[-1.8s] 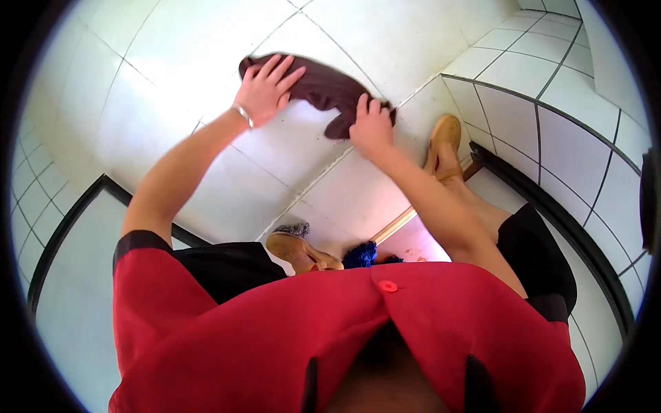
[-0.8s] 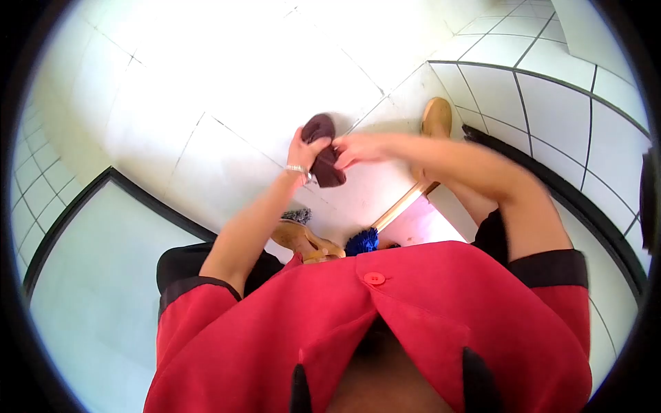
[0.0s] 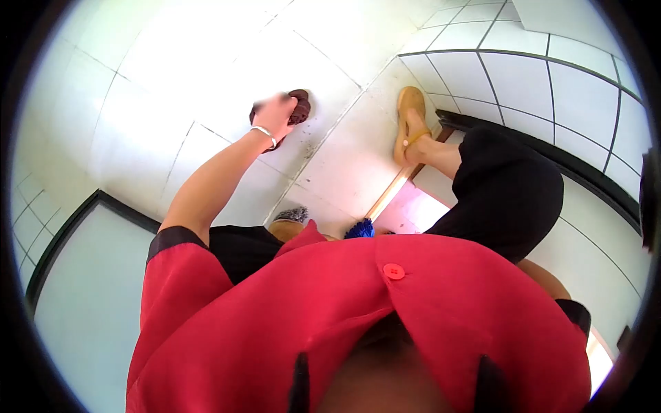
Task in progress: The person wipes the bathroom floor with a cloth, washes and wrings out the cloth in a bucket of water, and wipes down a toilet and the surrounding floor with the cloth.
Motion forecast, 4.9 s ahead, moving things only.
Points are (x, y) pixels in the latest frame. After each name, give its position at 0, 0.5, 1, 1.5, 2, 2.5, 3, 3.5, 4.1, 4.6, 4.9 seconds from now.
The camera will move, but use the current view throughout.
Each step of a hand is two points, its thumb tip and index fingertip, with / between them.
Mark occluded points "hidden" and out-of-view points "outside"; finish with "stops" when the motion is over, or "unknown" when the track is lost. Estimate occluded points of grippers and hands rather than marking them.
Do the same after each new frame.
dark brown cloth: (289, 108) (299, 129) (244, 185) (255, 167) (290, 148) (328, 146) (379, 112) (590, 273) hidden hidden (603, 353)
small scrap of debris: hidden hidden (293, 181) (325, 150) (363, 116) (394, 97) (490, 76) (614, 207) (586, 287) (572, 312) (566, 321)
left hand: (287, 125)/(292, 102) (294, 149)/(301, 128) (248, 185)/(244, 163) (260, 170)/(255, 147) (297, 156)/(284, 134) (337, 149)/(338, 138) (403, 110)/(395, 95) (606, 270)/(587, 233) unknown
right hand: (495, 192)/(490, 184) (466, 157)/(463, 149) (310, 151)/(302, 149) (310, 157)/(312, 154) (363, 120)/(359, 114) (392, 101)/(392, 95) (482, 85)/(480, 76) (600, 205)/(602, 194) (589, 365)/(593, 356) (572, 337)/(573, 335) (563, 319)/(563, 317)

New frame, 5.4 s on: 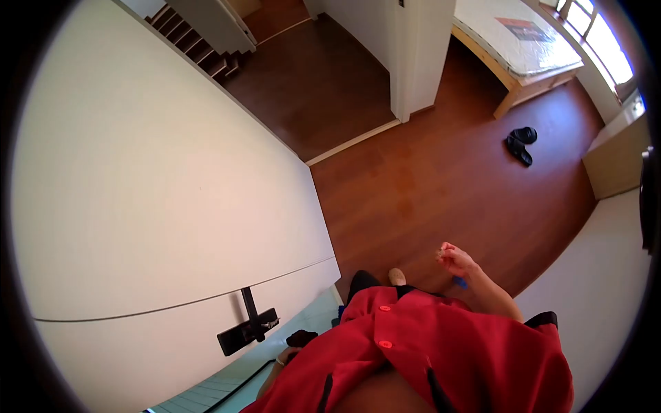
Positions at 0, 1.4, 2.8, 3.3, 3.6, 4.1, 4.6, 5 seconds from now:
dark brown cloth: (301, 339) (290, 107) hidden hidden hidden hidden hidden (185, 60)
small scrap of debris: (439, 254) (275, 39) (152, 103) (137, 134) hidden hidden hidden hidden
left hand: (290, 341)/(296, 336) (271, 108)/(277, 114) unknown
right hand: (440, 252)/(442, 248) (276, 37)/(276, 36) (152, 103)/(152, 102) (137, 134)/(137, 134) (133, 142)/(134, 141) (134, 134)/(135, 134) (147, 137)/(148, 141) (159, 133)/(160, 134)

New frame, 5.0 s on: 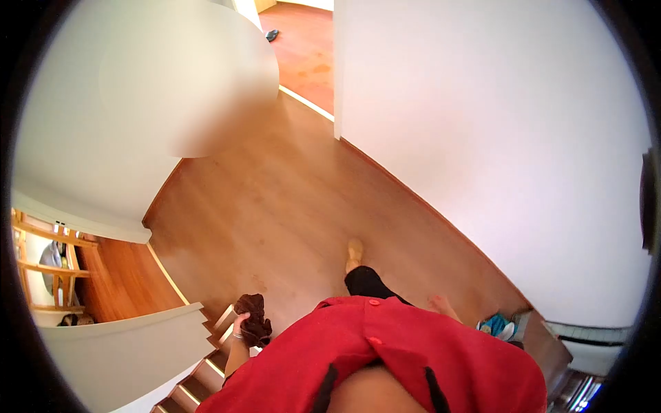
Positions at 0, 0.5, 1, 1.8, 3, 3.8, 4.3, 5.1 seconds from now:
dark brown cloth: (253, 319) (235, 241) (209, 121) (266, 12) outside (383, 22) (383, 22) (377, 41)
pink plastic bucket: hidden hidden (388, 29) (388, 29) (388, 29) (388, 25) (390, 32) (373, 27)
left hand: (247, 312)/(253, 307) (227, 237)/(235, 238) (203, 122)/(212, 129) (265, 14)/(271, 19) outside (377, 20)/(373, 19) (376, 23)/(375, 24) (361, 21)/(359, 24)
right hand: (431, 297)/(430, 297) (377, 150)/(377, 149) (285, 72)/(286, 74) (320, 30)/(322, 32) outside (388, 28)/(389, 28) (398, 28)/(397, 27) (377, 44)/(378, 46)

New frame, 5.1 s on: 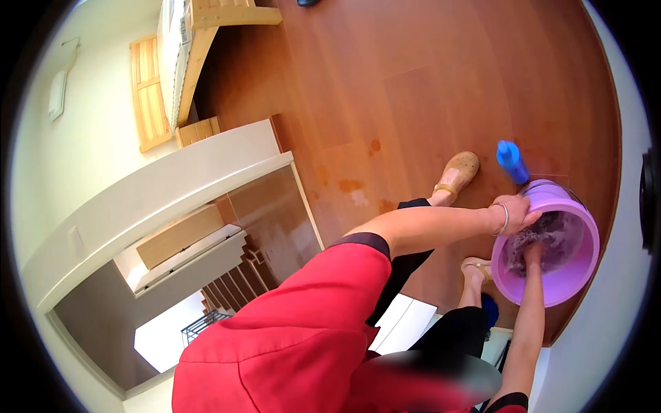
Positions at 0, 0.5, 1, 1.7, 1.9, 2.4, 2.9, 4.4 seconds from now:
dark brown cloth: (532, 235) (526, 240) (539, 243) (546, 245) (545, 237) (531, 240) (542, 241) (551, 224)
blue detergent bottle: (512, 162) (512, 162) (512, 162) (512, 162) (512, 162) (498, 142) (510, 101) (518, 153)
left hand: (531, 214)/(524, 203) (513, 215)/(529, 210) (541, 213)/(539, 223) (540, 237)/(537, 221) (519, 158)/(513, 160) (494, 114)/(476, 98) (515, 97)/(512, 69) (563, 237)/(567, 225)
right hand: (523, 238)/(532, 229) (528, 231)/(533, 224) (536, 238)/(540, 233) (549, 249)/(544, 252) (536, 249)/(537, 254) (523, 239)/(529, 239) (540, 247)/(548, 239) (537, 221)/(553, 213)

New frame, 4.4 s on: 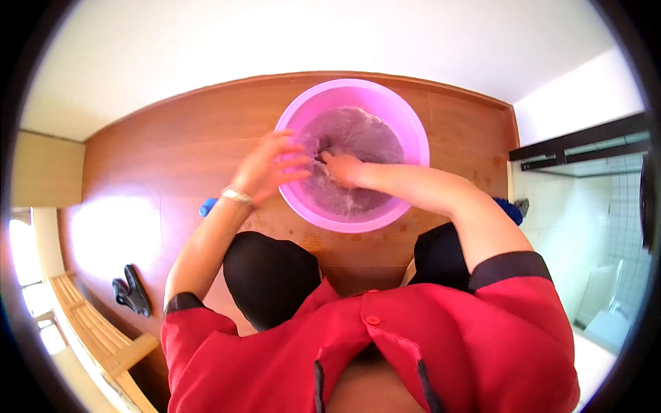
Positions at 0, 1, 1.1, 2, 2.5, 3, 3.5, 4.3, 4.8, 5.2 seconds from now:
dark brown cloth: (324, 155) (341, 178) (339, 174) (357, 164) (349, 150) (349, 159) (349, 158) (345, 167) (326, 143) (332, 149)
left hand: (278, 141)/(285, 138) (329, 171)/(325, 158) (321, 168)/(315, 155) (357, 123)/(358, 123) (331, 146)/(323, 135) (332, 131)/(340, 119) (335, 135)/(335, 131) (320, 128)/(322, 130) (320, 156)/(315, 150) (330, 122)/(344, 127)
right hand: (333, 173)/(324, 153) (362, 168)/(365, 168) (366, 161)/(365, 162) (369, 143)/(365, 136) (356, 115)/(352, 107) (352, 142)/(339, 124) (372, 157)/(364, 141) (346, 152)/(328, 140) (339, 159)/(343, 138) (329, 147)/(332, 133)

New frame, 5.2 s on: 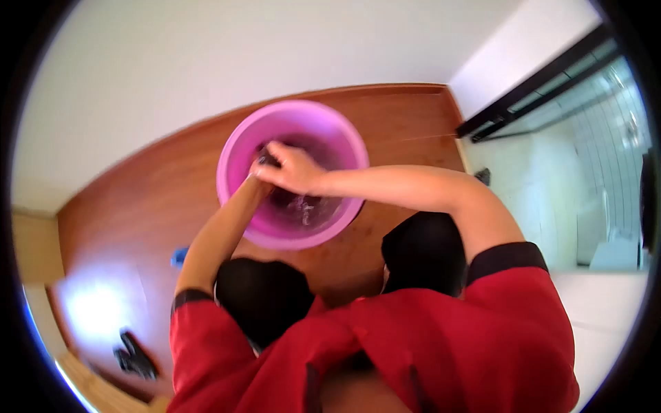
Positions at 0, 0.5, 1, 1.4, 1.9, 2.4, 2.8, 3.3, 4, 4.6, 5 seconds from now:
dark brown cloth: (274, 170) (286, 169) (269, 113) (278, 160) (286, 154) (290, 146) (295, 170) (278, 164) (289, 165) (264, 142) (267, 151)
left hand: (269, 147)/(283, 148) (269, 167)/(270, 163) (277, 60)/(277, 53) (265, 148)/(261, 137) (264, 158)/(274, 169) (266, 152)/(282, 140) (306, 164)/(309, 168) (269, 146)/(293, 148) (309, 168)/(302, 153) (238, 147)/(263, 128) (284, 142)/(285, 113)
right hand: (267, 168)/(268, 155) (297, 161)/(295, 145) (271, 157)/(250, 141) (292, 170)/(288, 160) (290, 153)/(285, 143) (303, 116)/(293, 124) (285, 133)/(275, 141) (292, 130)/(278, 137) (267, 155)/(262, 137) (263, 163)/(268, 130) (249, 108)/(246, 117)

